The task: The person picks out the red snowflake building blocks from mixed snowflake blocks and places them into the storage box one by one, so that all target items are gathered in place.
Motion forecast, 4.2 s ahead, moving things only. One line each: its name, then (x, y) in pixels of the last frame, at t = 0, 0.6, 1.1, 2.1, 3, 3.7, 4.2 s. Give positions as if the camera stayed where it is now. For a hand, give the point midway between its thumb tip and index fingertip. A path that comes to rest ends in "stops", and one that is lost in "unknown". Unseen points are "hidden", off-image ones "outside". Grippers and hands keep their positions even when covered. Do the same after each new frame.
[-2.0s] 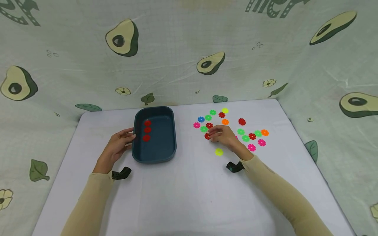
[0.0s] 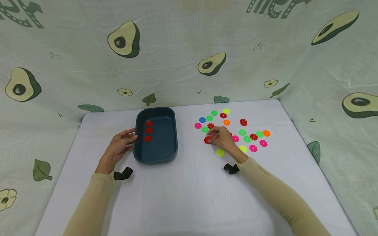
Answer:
red snowflake block: (207, 140) (197, 138) (183, 136) (154, 139) (146, 142) (147, 145) (147, 145)
right hand: (210, 138) (200, 137) (185, 135) (154, 139) (147, 141) stops

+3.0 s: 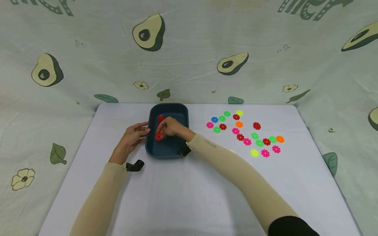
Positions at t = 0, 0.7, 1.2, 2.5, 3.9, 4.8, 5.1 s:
right hand: (160, 137) (160, 139) (159, 138) (189, 126) (230, 125) (226, 125) (226, 125)

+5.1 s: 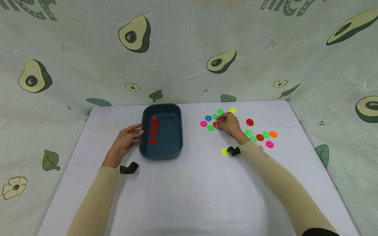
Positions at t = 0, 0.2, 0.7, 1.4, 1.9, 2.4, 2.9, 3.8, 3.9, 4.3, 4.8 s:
red snowflake block: (216, 125) (216, 125) (216, 126) (205, 129) (187, 131) (169, 133) (157, 135) (152, 141) (151, 142) (151, 145) (152, 149)
right hand: (219, 123) (218, 123) (219, 123) (208, 128) (188, 131) (169, 133) (157, 135) (152, 141) (152, 142) (151, 145) (151, 148)

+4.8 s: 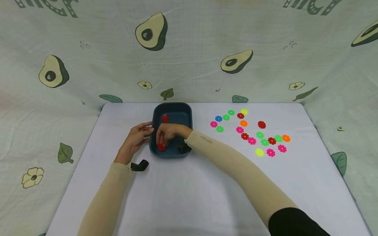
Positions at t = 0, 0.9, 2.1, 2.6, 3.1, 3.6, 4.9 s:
right hand: (161, 146) (165, 140) (210, 132) (224, 136) (232, 141) (239, 142) (251, 134)

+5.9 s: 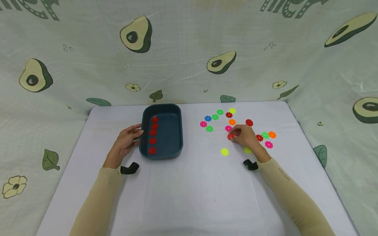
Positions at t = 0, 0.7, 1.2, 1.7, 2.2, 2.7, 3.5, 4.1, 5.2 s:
red snowflake block: (230, 137) (230, 138) (221, 131) (210, 129) (197, 122) (181, 119) (167, 117) (162, 118) (162, 120)
right hand: (233, 137) (233, 137) (225, 130) (213, 127) (199, 122) (182, 118) (167, 116) (163, 117) (162, 115)

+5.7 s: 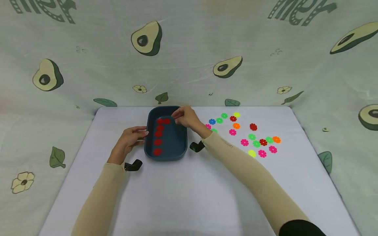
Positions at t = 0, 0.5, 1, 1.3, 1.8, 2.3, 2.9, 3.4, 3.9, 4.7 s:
right hand: (174, 119) (191, 130) (209, 134) (223, 133) (247, 137) (269, 141) (273, 143) (268, 142) stops

